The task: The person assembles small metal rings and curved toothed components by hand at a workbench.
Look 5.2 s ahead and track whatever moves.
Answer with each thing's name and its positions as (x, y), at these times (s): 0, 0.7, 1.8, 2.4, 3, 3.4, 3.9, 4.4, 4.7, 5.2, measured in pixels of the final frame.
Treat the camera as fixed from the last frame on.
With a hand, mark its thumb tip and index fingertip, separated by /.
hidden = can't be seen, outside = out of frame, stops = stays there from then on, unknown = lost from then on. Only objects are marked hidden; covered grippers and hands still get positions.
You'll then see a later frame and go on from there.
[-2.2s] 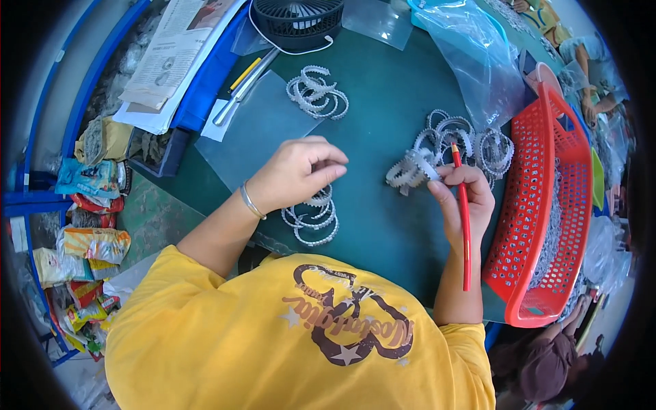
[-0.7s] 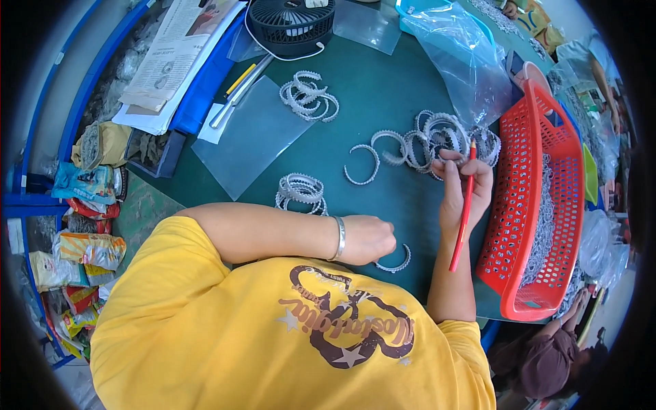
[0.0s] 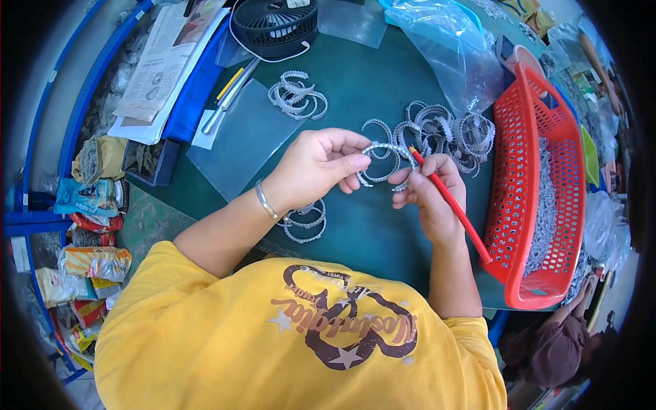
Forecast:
red pencil: (451, 203) (436, 211) (443, 194) (439, 199) (436, 202) (437, 211) (440, 211) (419, 206) (391, 200) (424, 196)
silver toothed open bangle: (386, 167) (370, 167) (382, 176) (377, 179) (377, 172) (376, 171) (382, 170) (273, 160) (293, 192) hidden
silver toothed open bangle: hidden hidden hidden hidden hidden hidden hidden (379, 164) (381, 163) (364, 189)
left hand: (365, 156)/(371, 147) (352, 161)/(364, 154) (343, 161)/(360, 163) (344, 160)/(357, 166) (350, 176)/(349, 163) (351, 176)/(351, 163) (344, 163)/(362, 179) (275, 144)/(288, 141) (292, 177)/(295, 171) (342, 190)/(345, 175)
right hand: (415, 174)/(424, 168) (412, 166)/(425, 166) (417, 169)/(419, 164) (408, 168)/(407, 168) (406, 175)/(407, 167) (398, 190)/(425, 171) (396, 191)/(429, 172) (391, 174)/(403, 172) (386, 177)/(388, 171) (388, 169)/(389, 164)

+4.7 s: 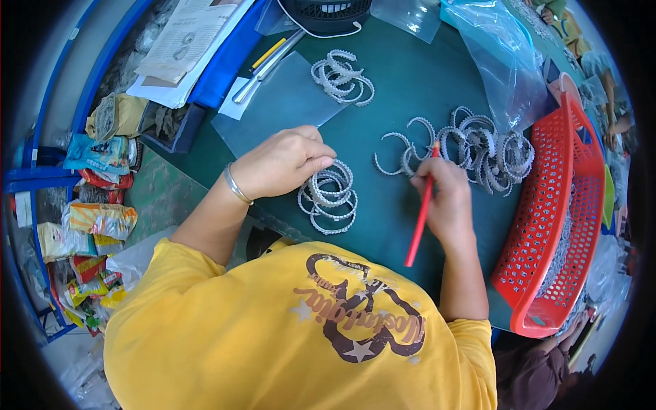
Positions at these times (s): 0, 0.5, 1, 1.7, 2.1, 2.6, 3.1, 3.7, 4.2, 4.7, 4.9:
red pencil: (424, 204) (462, 209) (465, 214) (471, 204) (464, 206) (471, 218) (470, 230) (456, 222) (451, 231) (396, 195) (410, 198)
silver toothed open bangle: (420, 164) (405, 191) (399, 172) (414, 173) (408, 177) (416, 172) (415, 180) (410, 193) (389, 209) (318, 164) (310, 157)
silver toothed open bangle: (392, 153) (392, 153) (392, 153) (392, 153) (392, 153) (392, 153) (392, 153) (392, 153) (392, 153) (392, 153) (400, 164)
left hand: (327, 164)/(331, 156) (381, 188)/(387, 172) (371, 153)/(378, 148) (378, 156)/(388, 137) (379, 165)/(389, 156) (377, 170)/(389, 139) (378, 177)/(386, 150) (390, 205)/(396, 195) (373, 213)/(384, 177) (314, 164)/(316, 156) (309, 151)/(312, 145)
right hand: (423, 179)/(427, 174) (432, 175)/(434, 170) (427, 190)/(445, 177) (440, 182)/(447, 171) (449, 169)/(438, 167) (436, 193)/(467, 177) (431, 205)/(469, 195) (432, 191)/(437, 181) (411, 212)/(441, 193) (394, 181)/(398, 173) (403, 185)/(415, 177)

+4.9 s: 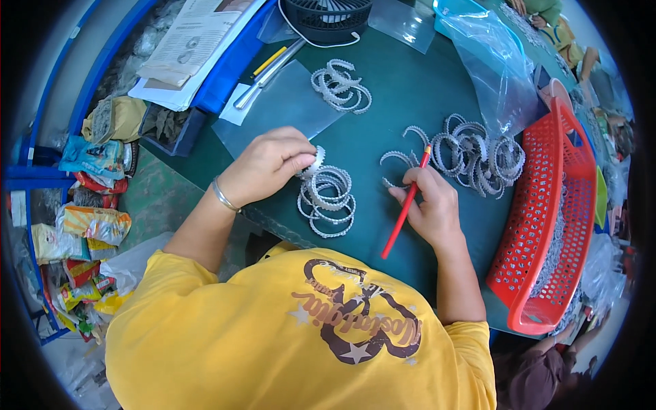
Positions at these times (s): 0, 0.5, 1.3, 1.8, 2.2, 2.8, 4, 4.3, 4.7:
red pencil: (407, 202) (424, 222) (445, 226) (452, 224) (445, 222) (435, 221) (443, 223) (424, 223) (425, 223)
silver toothed open bangle: (397, 170) (395, 187) (394, 187) (404, 180) (407, 178) (396, 180) (416, 196) (409, 189) (403, 208)
left hand: (310, 156)/(313, 151) (344, 153)/(348, 144) (368, 157)/(383, 156) (373, 181)/(384, 157) (375, 187)/(390, 159) (376, 190)/(385, 154) (381, 208)/(393, 184) (392, 205)/(394, 185) (387, 181)/(391, 183)
right hand: (400, 190)/(411, 182) (402, 218)/(415, 210) (424, 205)/(443, 190) (434, 201)/(457, 189) (424, 202)/(452, 192) (415, 200)/(434, 190) (427, 199)/(454, 194) (409, 204)/(434, 191) (408, 203)/(436, 194)

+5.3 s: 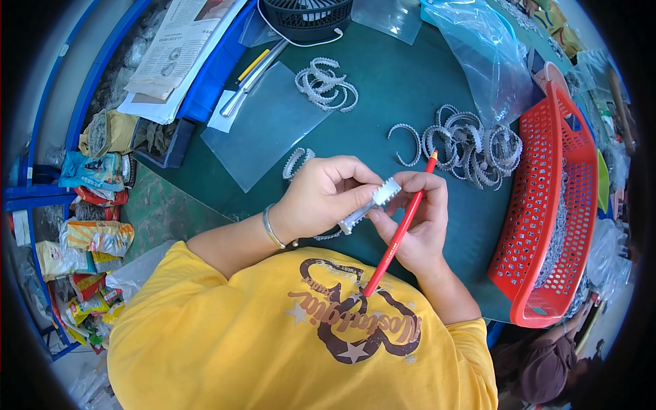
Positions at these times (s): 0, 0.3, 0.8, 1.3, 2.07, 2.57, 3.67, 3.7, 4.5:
red pencil: (404, 224) (395, 219) (422, 222) (441, 214) (412, 194) (429, 209) (448, 217) (444, 217) (469, 194)
silver toothed open bangle: (370, 205) (383, 213) (396, 210) (338, 141) hidden hidden hidden hidden hidden
silver toothed open bangle: (404, 145) (404, 145) (404, 145) (404, 145) (381, 157) (381, 164) (385, 156) (385, 155) (410, 167)
left hand: (375, 192)/(379, 189) (375, 191)/(378, 188) (378, 192)/(382, 191) (321, 139)/(321, 130) (318, 157)/(319, 154) (356, 158)/(362, 143) (368, 189)/(366, 169) (373, 191)/(370, 174) (360, 153)/(368, 140)
right hand: (371, 212)/(407, 186) (375, 200)/(402, 179) (398, 187)/(410, 179) (417, 183)/(429, 172) (413, 184)/(410, 178) (424, 181)/(432, 183) (426, 176)/(444, 174) (415, 179)/(437, 174) (432, 159)/(443, 157)

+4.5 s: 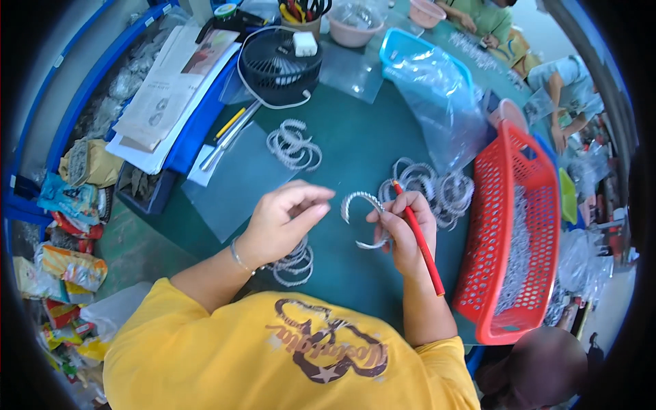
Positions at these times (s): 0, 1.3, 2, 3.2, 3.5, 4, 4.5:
red pencil: (419, 237) (427, 196) (375, 195) (406, 267) (398, 262) (417, 264) (418, 262)
silver toothed open bangle: (365, 219) hidden hidden (365, 238) (350, 233) (361, 243) (362, 239)
left hand: (323, 209)/(330, 198) (313, 218)/(320, 212) (322, 236)/(328, 231) (343, 237)/(351, 222) (343, 235)/(346, 235) (333, 222)/(341, 216) (335, 222)/(345, 219)
right hand: (385, 210)/(395, 207) (435, 187)/(439, 185) (381, 189)/(381, 183) (390, 237)/(401, 240) (388, 233)/(401, 238) (390, 244)/(404, 238) (392, 236)/(399, 235)

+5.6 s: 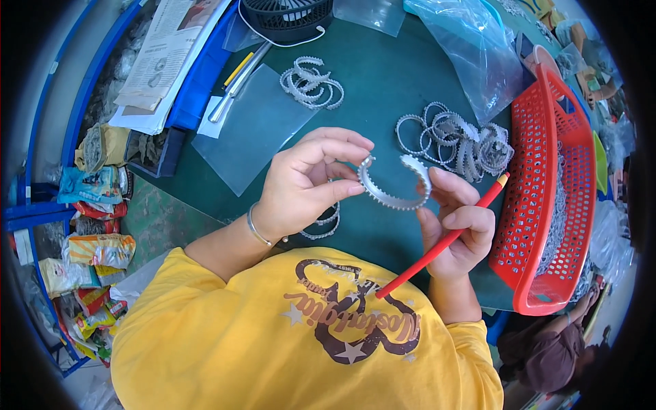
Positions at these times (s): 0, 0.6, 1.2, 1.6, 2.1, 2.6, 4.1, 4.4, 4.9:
red pencil: (446, 240) (432, 222) (418, 171) (445, 159) (461, 171) (447, 203) (451, 213) (439, 219) (445, 227)
silver toothed open bangle: (395, 182) (406, 189) (278, 145) (282, 161) (289, 162) hidden hidden hidden hidden
silver toothed open bangle: hidden hidden hidden hidden (436, 123) (382, 164) (393, 173) (394, 173) (399, 175)
left hand: (358, 187)/(368, 155) (377, 198)/(386, 180) (274, 130)/(281, 121) (280, 146)/(288, 140) (278, 137)/(290, 139) (339, 156)/(347, 130) (355, 150)/(371, 151) (359, 162)/(371, 155) (365, 189)/(374, 147)
right hand: (415, 213)/(445, 214) (406, 204)/(435, 193) (426, 165)/(424, 160) (442, 144)/(447, 144) (447, 142)/(463, 148) (413, 173)/(434, 174) (425, 180)/(439, 179) (423, 189)/(441, 191) (420, 199)/(449, 199)

